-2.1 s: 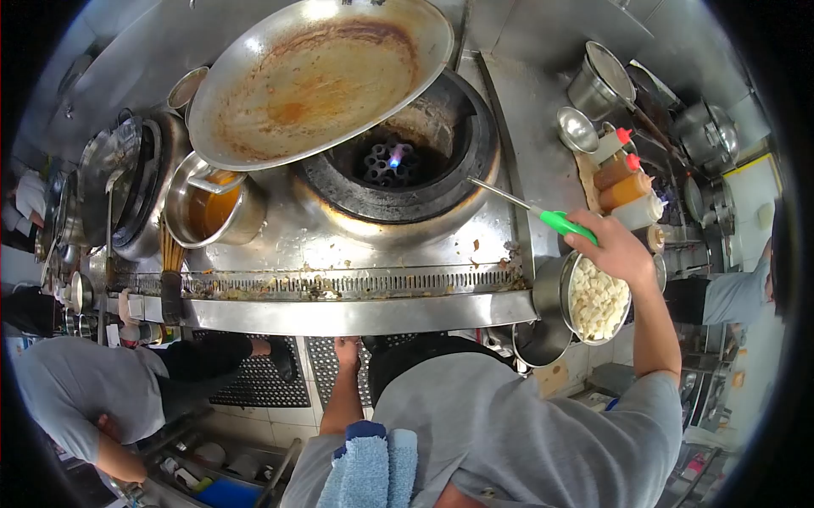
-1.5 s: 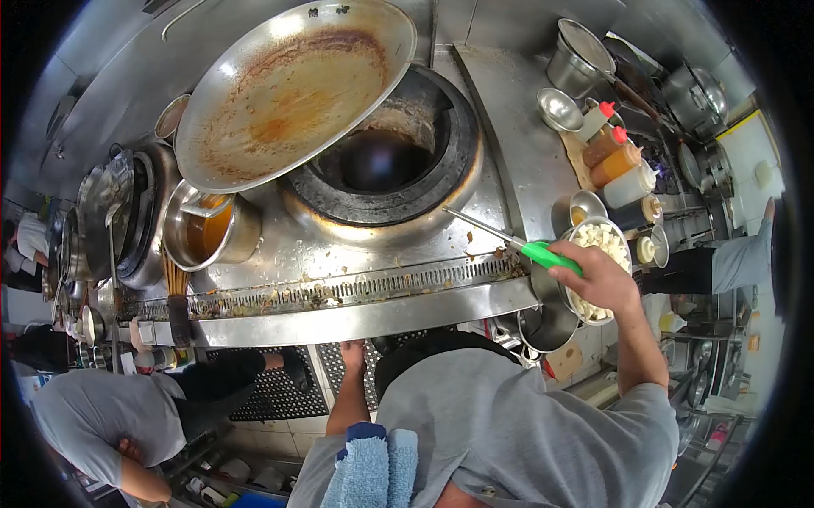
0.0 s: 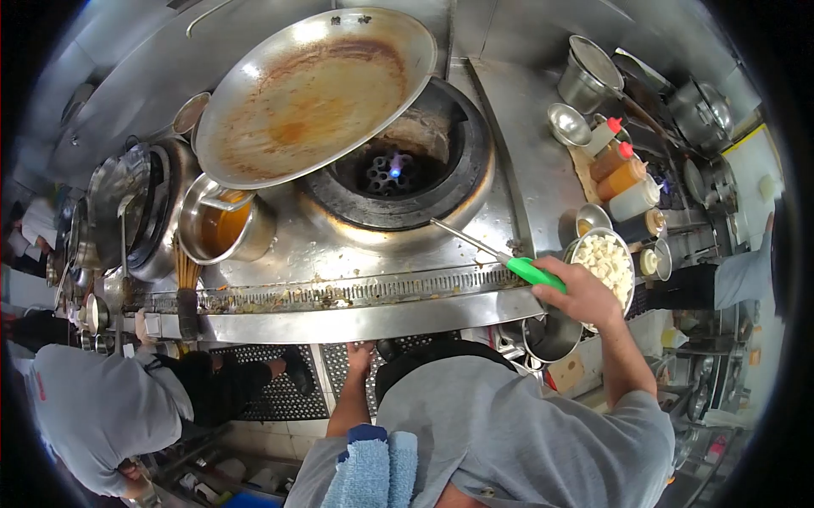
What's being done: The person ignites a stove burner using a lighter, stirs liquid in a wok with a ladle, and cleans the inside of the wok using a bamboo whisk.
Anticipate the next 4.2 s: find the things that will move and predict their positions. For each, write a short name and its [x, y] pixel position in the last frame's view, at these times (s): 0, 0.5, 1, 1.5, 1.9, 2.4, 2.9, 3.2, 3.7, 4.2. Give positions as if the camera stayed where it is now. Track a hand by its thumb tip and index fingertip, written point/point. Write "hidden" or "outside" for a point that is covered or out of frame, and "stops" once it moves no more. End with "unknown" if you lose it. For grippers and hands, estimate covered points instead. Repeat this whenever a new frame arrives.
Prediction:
green long-neck lighter: [514, 264] [458, 326] [506, 323] [512, 320] [509, 317] [505, 312] [503, 308] [504, 308] [499, 307] [420, 319]
left hand: [371, 342]/[358, 333] [355, 358]/[347, 351] [371, 337]/[365, 334] [370, 336]/[363, 334] [370, 337]/[363, 333] [370, 336]/[363, 332] [370, 337]/[363, 334] [370, 336]/[362, 333] [374, 336]/[362, 330] [347, 401]/[335, 399]
right hand: [535, 292]/[535, 266] [482, 352]/[483, 312] [525, 345]/[526, 311] [530, 344]/[532, 310] [527, 341]/[531, 307] [525, 336]/[527, 304] [523, 334]/[525, 300] [523, 332]/[524, 298] [520, 331]/[520, 297] [449, 326]/[440, 302]

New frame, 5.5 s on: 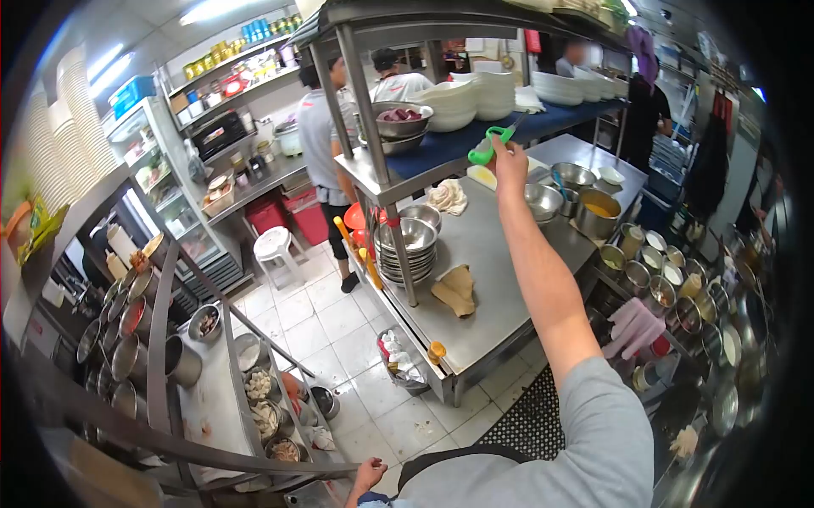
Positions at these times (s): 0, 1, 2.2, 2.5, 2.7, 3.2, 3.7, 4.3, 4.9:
green long-neck lighter: [493, 142] [473, 157] [473, 157] [473, 157] hidden hidden hidden hidden hidden
left hand: [387, 465]/[379, 461] [412, 454]/[414, 448] unknown
right hand: [495, 134]/[496, 141] [498, 479]/[504, 467] unknown

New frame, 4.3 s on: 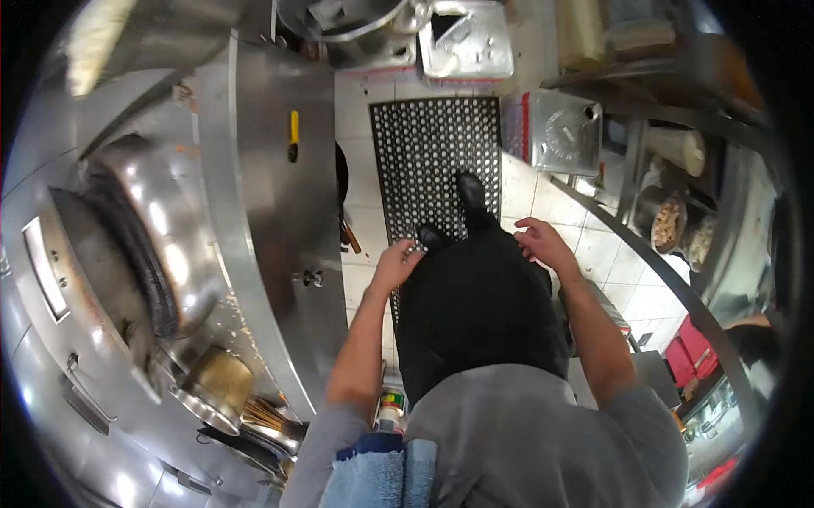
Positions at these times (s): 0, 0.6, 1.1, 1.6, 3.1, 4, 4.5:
steel ladle with wooden handle: [348, 234] [348, 234] [343, 170] [371, 178] [134, 453] [169, 432] [157, 431]
left hand: [418, 253]/[413, 245] [372, 242]/[362, 243] [382, 183]/[381, 181] [411, 215]/[409, 216] [256, 473]/[255, 469] [191, 390]/[197, 386] [201, 401]/[199, 396]
right hand: [514, 235]/[514, 229] [558, 208]/[559, 202] [532, 223]/[532, 211] [538, 257]/[536, 239] [158, 480]/[152, 467] [182, 446]/[176, 434] [155, 443]/[154, 438]

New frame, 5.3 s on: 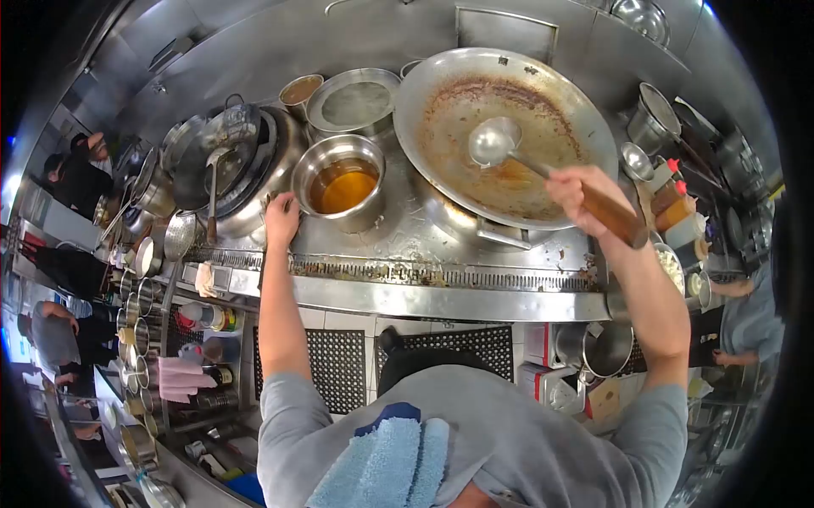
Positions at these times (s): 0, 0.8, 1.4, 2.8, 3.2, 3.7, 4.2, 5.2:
steel ladle with wooden handle: [544, 171] [376, 85] [363, 78] [567, 128] [385, 90] [361, 79] [506, 67] [573, 201]
left hand: [294, 201]/[291, 195] [271, 307]/[273, 306] [253, 291]/[254, 287] [409, 322]/[412, 317] [329, 325]/[331, 319] [309, 301]/[311, 295] [444, 290]/[455, 278] [560, 255]/[538, 259]
right hand: [555, 169]/[565, 174] [358, 100]/[368, 101] [351, 61]/[353, 65] [578, 152]/[580, 150] [370, 102]/[381, 110] [344, 65]/[351, 70] [500, 44]/[506, 53] [611, 239]/[594, 207]

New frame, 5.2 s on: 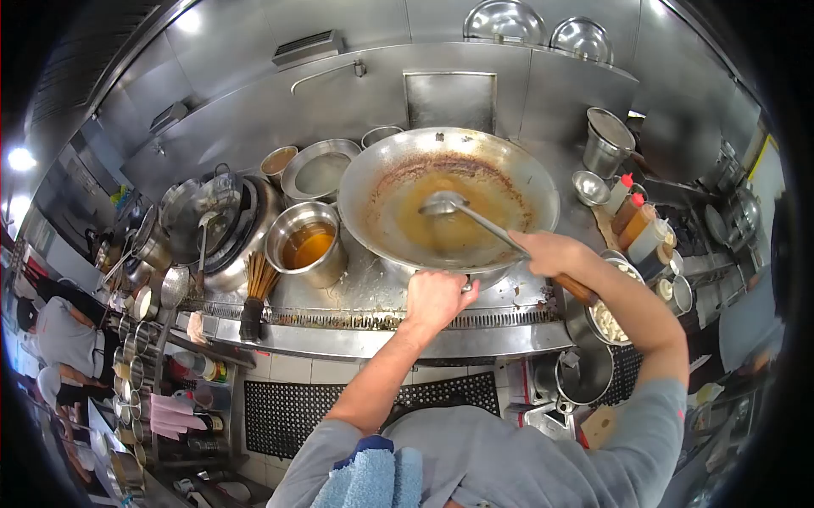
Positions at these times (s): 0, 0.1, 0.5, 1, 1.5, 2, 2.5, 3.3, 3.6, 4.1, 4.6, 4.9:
steel ladle with wooden handle: [504, 236] [496, 226] [524, 226] [478, 245] stops
left hand: [476, 285]/[455, 291] [473, 281]/[454, 287] [468, 283]/[451, 287] [467, 288]/[455, 269] [468, 284]/[458, 269] [467, 285]/[453, 276] [465, 290]/[451, 279] [465, 286]/[452, 278] stops
right hand: [534, 262]/[515, 237] [517, 248]/[499, 222] [543, 257]/[530, 226] [500, 275]/[493, 257] [507, 380]/[505, 384] [496, 322]/[494, 324] [487, 324]/[485, 327] [504, 341]/[502, 344] [509, 350]/[506, 354] stops

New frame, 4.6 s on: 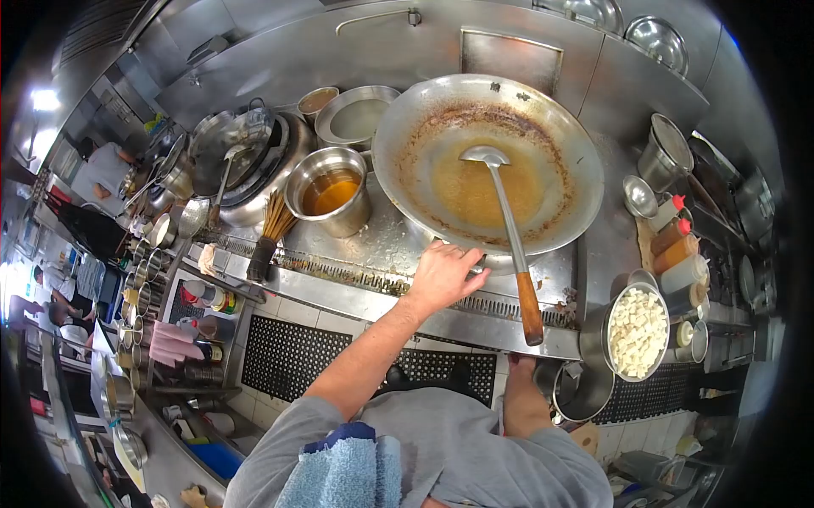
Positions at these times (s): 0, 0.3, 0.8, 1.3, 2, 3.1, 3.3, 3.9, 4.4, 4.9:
steel ladle with wooden handle: [511, 234] [511, 234] [511, 234] [511, 234] [511, 234] [478, 225] [483, 183] [582, 244] [496, 184] [575, 243]
left hand: [484, 272]/[476, 256] [485, 273]/[476, 256] [484, 272]/[477, 256] [485, 271]/[477, 255] [485, 273]/[470, 266] [475, 272]/[463, 265] stops
right hand: [515, 345]/[510, 347] [515, 342]/[510, 344] [516, 340]/[511, 343] [516, 340]/[511, 343] [511, 386]/[508, 394] [517, 236]/[506, 245] [502, 191]/[495, 198] [615, 275]/[616, 271] [506, 199]/[510, 201] [602, 276]/[595, 274]

